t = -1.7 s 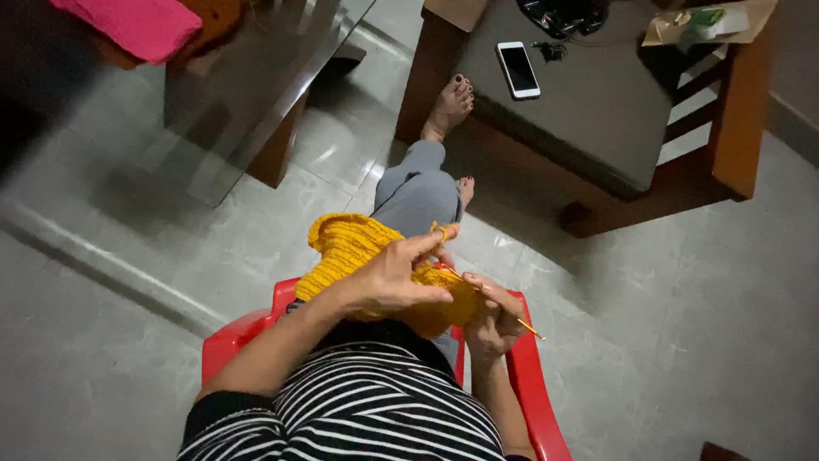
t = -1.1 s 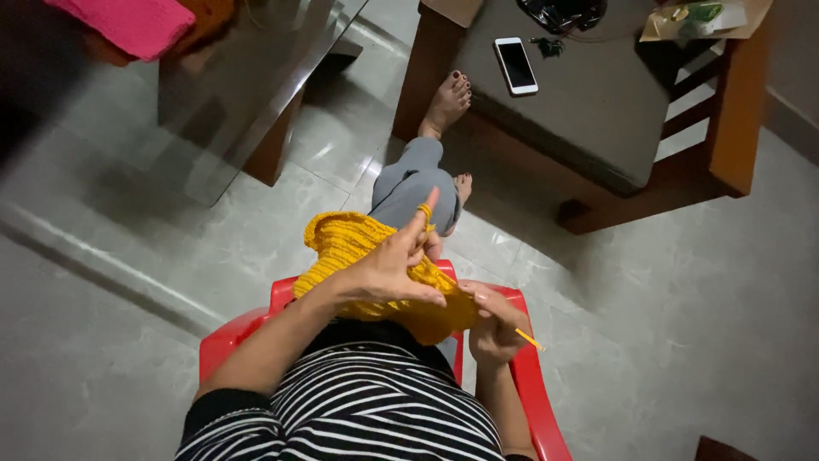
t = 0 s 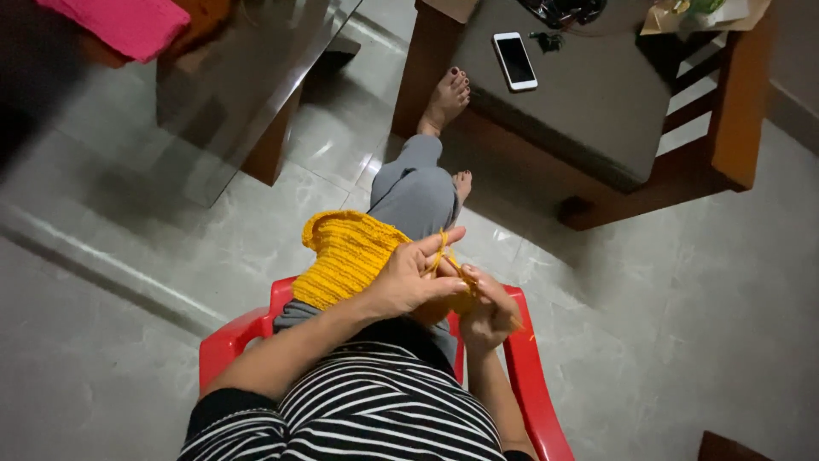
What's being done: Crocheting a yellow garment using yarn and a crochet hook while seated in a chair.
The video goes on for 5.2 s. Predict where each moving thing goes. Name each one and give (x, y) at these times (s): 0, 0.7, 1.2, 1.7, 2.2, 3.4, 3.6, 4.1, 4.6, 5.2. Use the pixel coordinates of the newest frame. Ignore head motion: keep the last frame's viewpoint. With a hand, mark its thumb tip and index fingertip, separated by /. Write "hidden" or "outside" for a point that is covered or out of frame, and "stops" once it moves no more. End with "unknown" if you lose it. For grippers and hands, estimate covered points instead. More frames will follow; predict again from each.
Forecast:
yellow crocheted garment: (365, 264) (367, 265) (367, 266) (368, 265) (367, 266) (347, 263) (346, 263) (329, 266) (324, 267) (321, 273)
gold crochet hook: (486, 295) (487, 291) (502, 303) (505, 307) (500, 314) (465, 303) (455, 302) (432, 308) (401, 285) (398, 285)
left hand: (465, 291)/(464, 228) (458, 288)/(460, 232) (453, 283)/(461, 230) (443, 283)/(460, 242) (438, 283)/(455, 253) (439, 284)/(443, 242) (433, 281)/(439, 245) (411, 268)/(410, 249) (398, 258)/(405, 232) (389, 249)/(406, 233)
right hand: (479, 294)/(476, 284) (490, 298)/(481, 285) (503, 303)/(490, 292) (509, 308)/(494, 296) (490, 309)/(482, 303) (457, 308)/(457, 302) (446, 303)/(445, 297) (426, 295)/(422, 286) (424, 295)/(404, 282) (710, 414)/(749, 373)

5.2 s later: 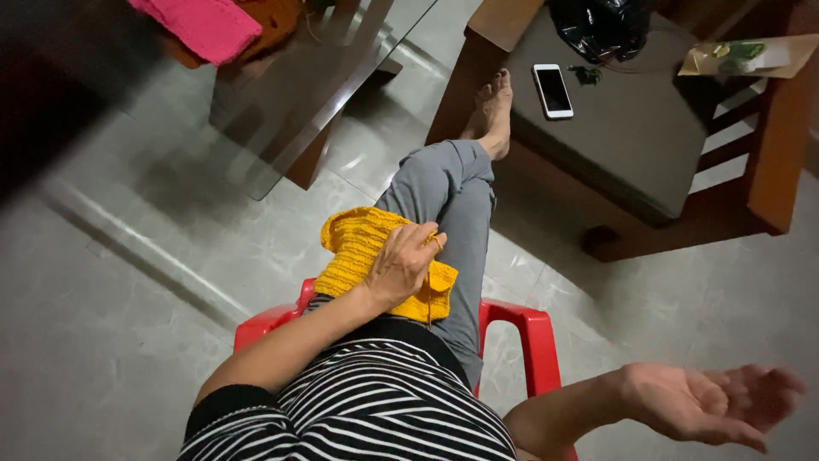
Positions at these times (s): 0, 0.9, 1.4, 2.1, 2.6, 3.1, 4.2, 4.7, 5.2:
yellow crocheted garment: (370, 261) (372, 257) (372, 257) (384, 253) stops
left hand: (425, 251)/(443, 237) (412, 267)/(427, 249) (409, 270)/(428, 254) (439, 203)/(447, 176) (396, 186)/(441, 174) (337, 162)/(379, 139) (290, 165)/(327, 143) (283, 169)/(318, 151) (318, 179)/(341, 169)
right hand: (750, 438)/(793, 400) (678, 339)/(666, 301) (668, 332)/(649, 295) (495, 211)/(490, 180) (515, 219)/(484, 182) (557, 240)/(533, 202) (564, 270)/(550, 256) (450, 305)/(443, 272) (433, 297)/(420, 284)

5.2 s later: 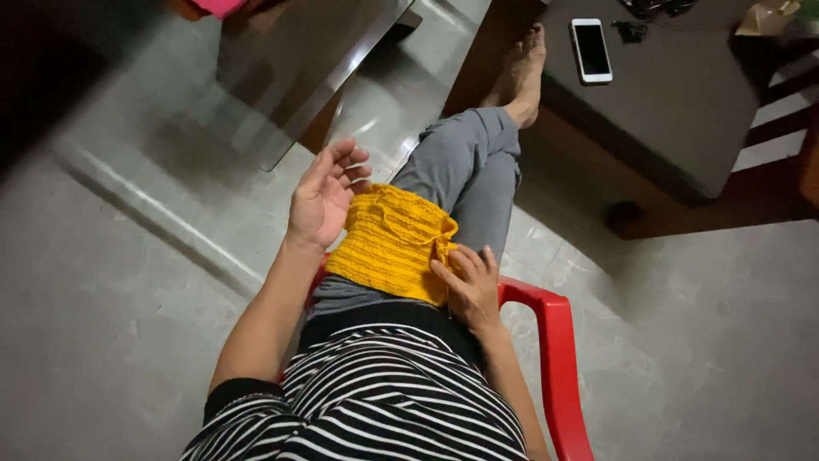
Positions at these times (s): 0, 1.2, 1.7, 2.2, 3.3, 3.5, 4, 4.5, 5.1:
yellow crocheted garment: (392, 243) hidden hidden (393, 341) (435, 246) (447, 248) (471, 258) (458, 258) (470, 250)
gold crochet hook: hidden hidden hidden hidden hidden (482, 269) (503, 269) (512, 272) (527, 288)
yellow yarn ball: hidden outside outside outside (278, 73) stops
left hand: (325, 154)/(350, 143) outside outside outside (346, 137)/(319, 109) (449, 233)/(452, 206) (447, 249)/(445, 245) (354, 246)/(370, 227) (505, 278)/(497, 266)

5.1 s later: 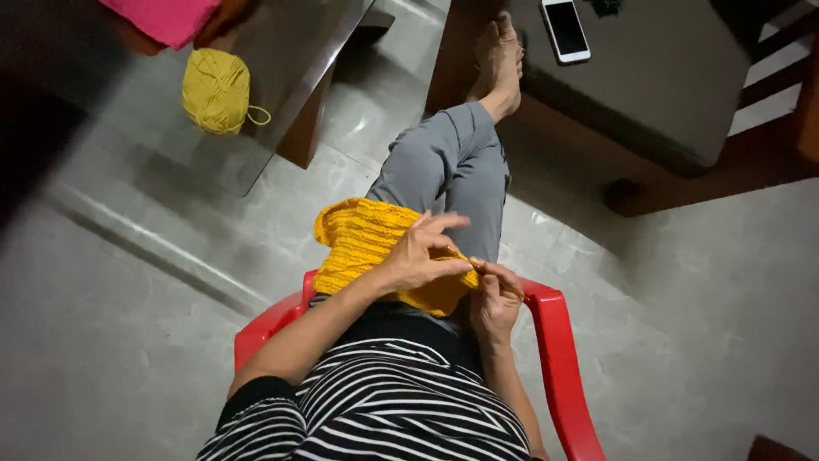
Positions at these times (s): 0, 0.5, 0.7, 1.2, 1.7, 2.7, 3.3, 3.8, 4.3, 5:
gold crochet hook: (494, 277) (484, 291) (501, 287) (502, 279) (493, 277) (497, 307) (501, 288) (497, 285) (502, 277) (502, 300)
left hand: (469, 269)/(461, 258) (477, 275)/(471, 270) (471, 279)/(474, 268) (459, 278)/(450, 267) (437, 270)/(427, 282) (462, 269)/(473, 248) (474, 270)/(462, 232) (474, 267)/(465, 234) (465, 272)/(459, 238) (452, 279)/(463, 243)
right hand: (485, 273)/(484, 266) (467, 278)/(474, 276) (486, 273)/(487, 272) (505, 268)/(499, 267) (499, 267)/(491, 268) (474, 285)/(478, 278) (497, 279)/(496, 269) (491, 278)/(494, 269) (508, 270)/(497, 268) (497, 294)/(490, 288)

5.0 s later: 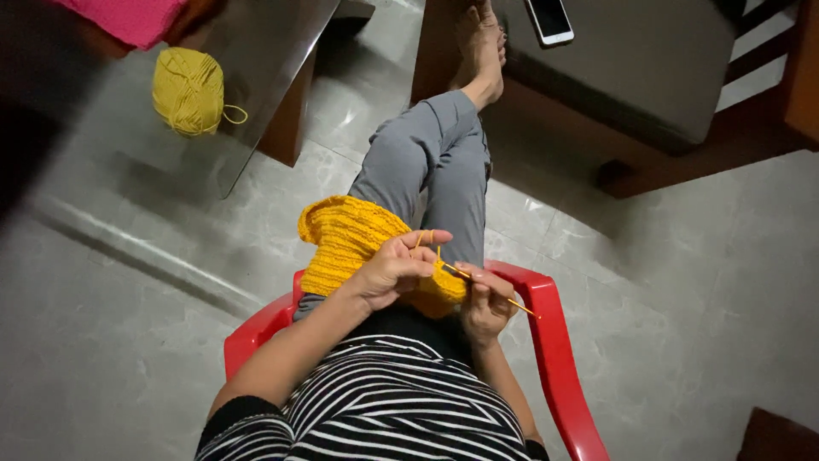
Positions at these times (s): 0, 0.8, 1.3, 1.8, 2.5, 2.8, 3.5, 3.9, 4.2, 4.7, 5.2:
gold crochet hook: (489, 289) (494, 302) (490, 305) (487, 289) (491, 286) (489, 289) (485, 305) (481, 313) (494, 296) (490, 272) (492, 268)
left hand: (437, 271)/(447, 235) (439, 278)/(446, 234) (424, 276)/(443, 249) (452, 279)/(447, 234) (449, 280)/(443, 227) (444, 278)/(443, 229) (435, 282)/(440, 224) (423, 278)/(446, 235) (434, 277)/(439, 221) (445, 275)/(442, 220) (448, 268)/(443, 220)
right hand: (484, 284)/(477, 278) (480, 294)/(476, 286) (475, 300)/(468, 291) (477, 287)/(473, 280) (486, 286)/(479, 277) (479, 289)/(477, 282) (466, 299)/(461, 293) (468, 311)/(454, 295) (484, 291)/(480, 288) (491, 266)/(483, 266) (500, 263)/(491, 262)

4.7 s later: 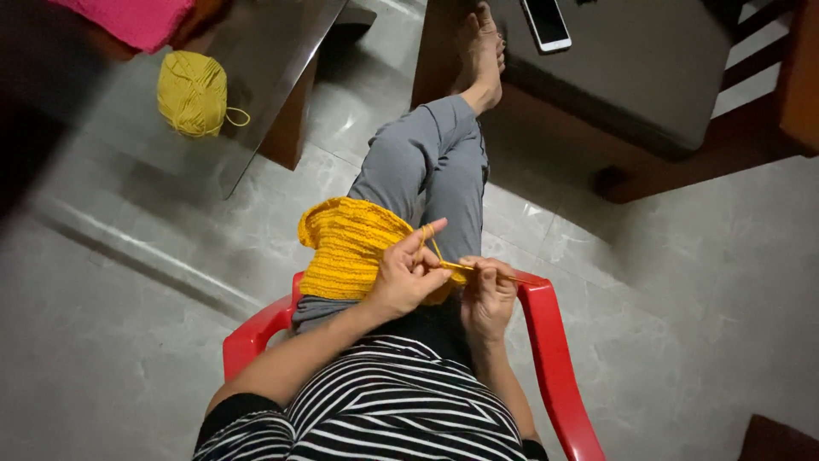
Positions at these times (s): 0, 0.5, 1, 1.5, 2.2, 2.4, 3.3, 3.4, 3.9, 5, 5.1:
gold crochet hook: (490, 273) (492, 269) (483, 278) (486, 280) (484, 278) (486, 281) (497, 299) (493, 301) (483, 319) (494, 313) (493, 314)
left hand: (446, 276)/(443, 221) (449, 268)/(444, 221) (462, 283)/(458, 234) (458, 277)/(449, 230) (452, 273)/(443, 228) (450, 274)/(441, 227) (442, 275)/(443, 225) (440, 276)/(444, 226) (432, 278)/(449, 230) (430, 288)/(457, 247) (432, 286)/(456, 242)
right hand: (491, 267)/(483, 267) (500, 264)/(491, 263) (476, 276)/(470, 272) (474, 273)/(471, 266) (479, 275)/(474, 266) (476, 278)/(470, 269) (483, 292)/(480, 282) (477, 294)/(474, 287) (475, 305)/(459, 301) (479, 304)/(473, 288) (476, 303)/(472, 291)

